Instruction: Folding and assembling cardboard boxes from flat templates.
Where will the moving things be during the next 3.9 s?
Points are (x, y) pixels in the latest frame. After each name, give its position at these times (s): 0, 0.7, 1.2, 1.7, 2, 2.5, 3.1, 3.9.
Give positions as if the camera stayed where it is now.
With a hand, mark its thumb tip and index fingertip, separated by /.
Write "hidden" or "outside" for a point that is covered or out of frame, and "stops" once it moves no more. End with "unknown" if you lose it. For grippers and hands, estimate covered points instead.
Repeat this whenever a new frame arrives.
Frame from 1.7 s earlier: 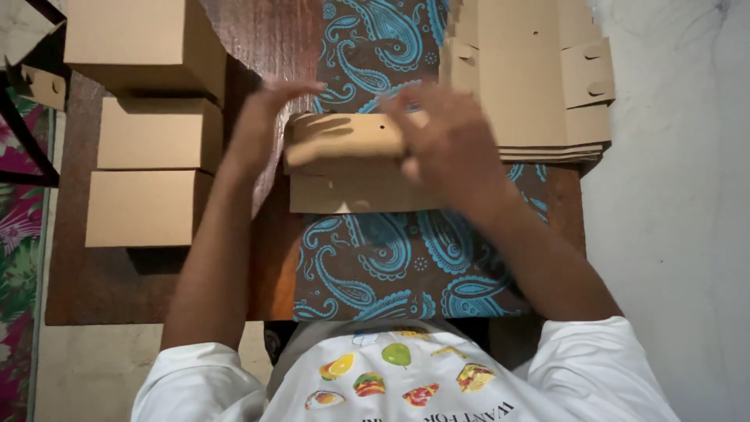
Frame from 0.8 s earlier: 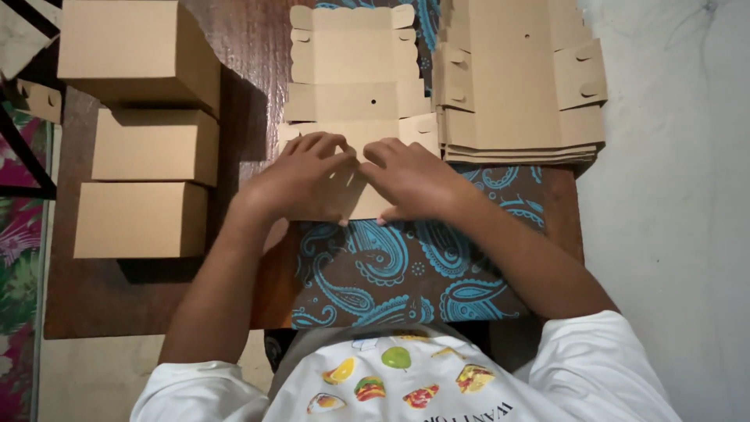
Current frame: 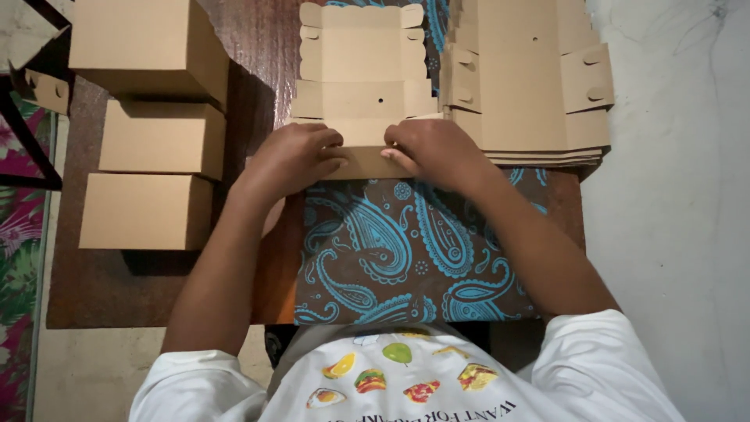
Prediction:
left hand: (340, 162)/(341, 147) (353, 175)/(350, 143) stops

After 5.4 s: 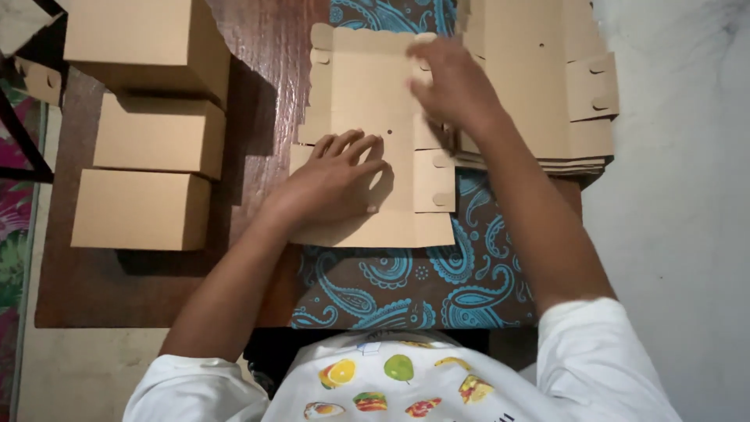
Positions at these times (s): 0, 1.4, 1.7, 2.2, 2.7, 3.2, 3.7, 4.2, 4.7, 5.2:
brown cardboard box template: (371, 141) (372, 155) stops
left hand: (376, 210)/(387, 171) (409, 95)/(416, 56) (406, 98)/(417, 59) (401, 95)/(408, 76) (410, 83)/(419, 62) (423, 87)/(413, 35) (411, 95)/(417, 63) (412, 95)/(419, 63) (412, 96)/(414, 97) (418, 99)/(421, 76)
right hand: (411, 81)/(408, 54) (419, 75)/(414, 35) (425, 75)/(409, 51) (424, 68)/(418, 51) (415, 65)/(412, 54) (422, 71)/(410, 63) (419, 65)/(413, 58) stops

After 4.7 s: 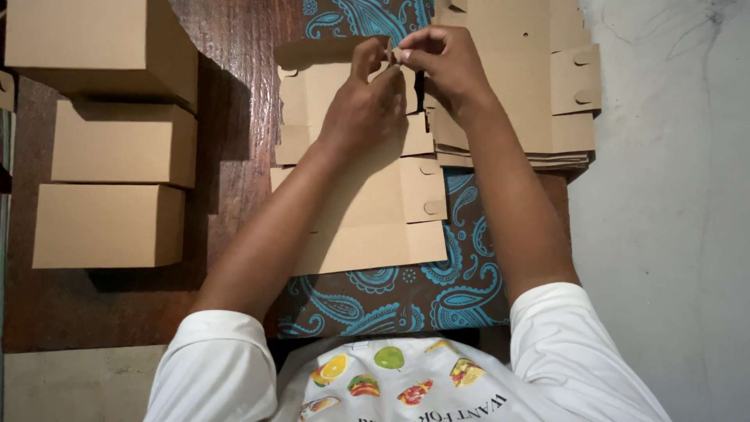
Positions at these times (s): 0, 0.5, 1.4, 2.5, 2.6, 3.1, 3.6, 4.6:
left hand: (393, 93)/(396, 94) (400, 96)/(402, 71) (399, 101)/(408, 77) (342, 49)/(336, 38) (318, 53)/(291, 21) (319, 66)/(300, 58) (316, 82)/(309, 58) (307, 54)/(300, 48)
right hand: (397, 54)/(397, 50) (399, 55)/(399, 52) (406, 58)/(406, 44) (403, 62)/(397, 46) (404, 61)/(397, 46) (346, 94)/(333, 63) (334, 97)/(314, 50) (329, 92)/(315, 45)

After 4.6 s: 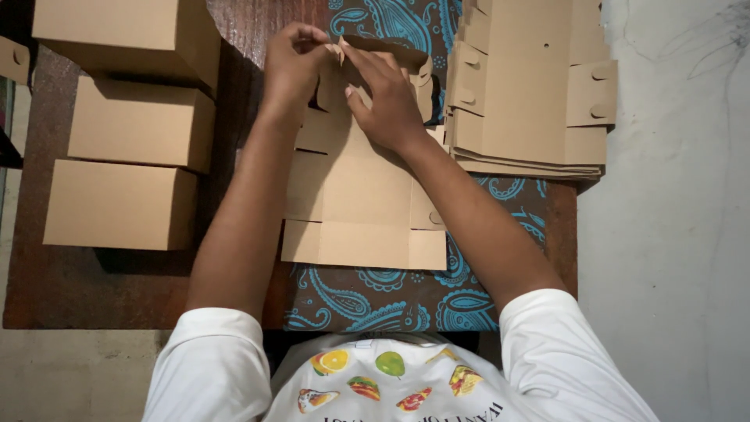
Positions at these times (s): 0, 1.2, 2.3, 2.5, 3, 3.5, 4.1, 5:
left hand: (331, 50)/(325, 43) (322, 49)/(319, 42) (329, 48)/(327, 43) (328, 45)/(331, 41) (332, 49)/(328, 40) (337, 50)/(333, 46) (333, 49)/(336, 46) (336, 50)/(339, 53)
right hand: (350, 89)/(341, 41) (353, 93)/(340, 62) (352, 97)/(337, 64) (353, 87)/(350, 45) (357, 92)/(346, 52) (353, 101)/(342, 51) stops

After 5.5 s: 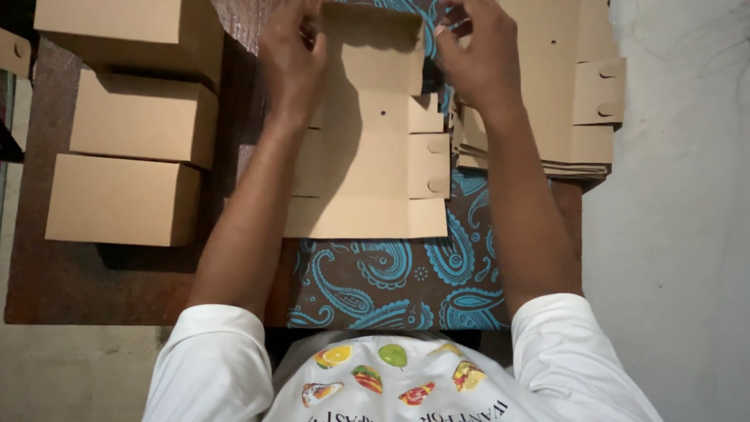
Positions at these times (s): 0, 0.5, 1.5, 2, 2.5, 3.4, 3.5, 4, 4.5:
brown cardboard box template: (364, 122) (366, 132) (370, 124) (373, 124) (373, 127) (376, 125) stops
left hand: (309, 33)/(317, 27) (397, 183)/(406, 150) (403, 154)/(428, 127) (411, 150)/(426, 137) (423, 156)/(427, 139) (423, 159)/(432, 133) (426, 162)/(437, 133) (428, 168)/(440, 133) (427, 169)/(438, 139)
right hand: (441, 29)/(438, 14) (431, 103)/(421, 87) (435, 145)/(424, 139) (439, 152)/(454, 140) (442, 138)/(445, 116) (435, 132)/(446, 123) (435, 132)/(444, 121) (438, 132)/(447, 118) (438, 140)/(440, 128)

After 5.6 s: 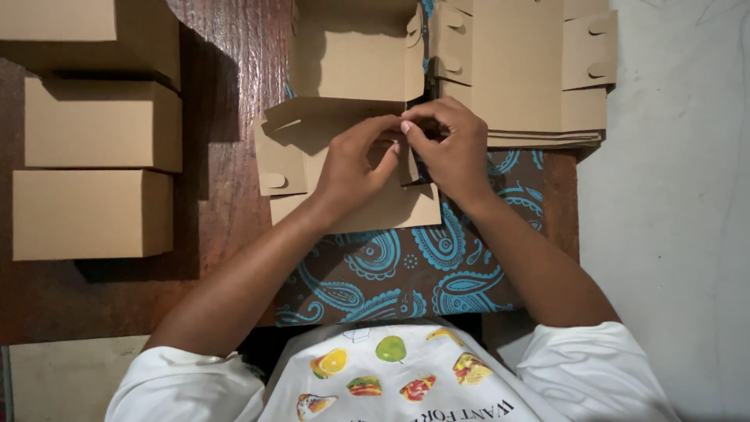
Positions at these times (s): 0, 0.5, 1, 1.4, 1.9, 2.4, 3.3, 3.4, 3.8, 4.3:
brown cardboard box template: (349, 114) (351, 114) (369, 117) (373, 118) (361, 112) stops
left hand: (397, 147)/(400, 117) (306, 103)/(281, 68) (315, 139)/(309, 134) (316, 137)/(305, 143) (322, 147)/(312, 133) (290, 136)/(289, 111) (306, 122)/(299, 103) (302, 123)/(291, 94) (303, 117)/(295, 95) (310, 118)/(304, 108)
right hand: (406, 121)/(402, 113) (415, 121)/(407, 121) (336, 179)/(320, 133) (329, 178)/(318, 126) (332, 172)/(313, 114) (333, 169)/(315, 119) (335, 172)/(314, 121) (335, 173)/(309, 124) (336, 175)/(313, 121) (336, 183)/(311, 122)

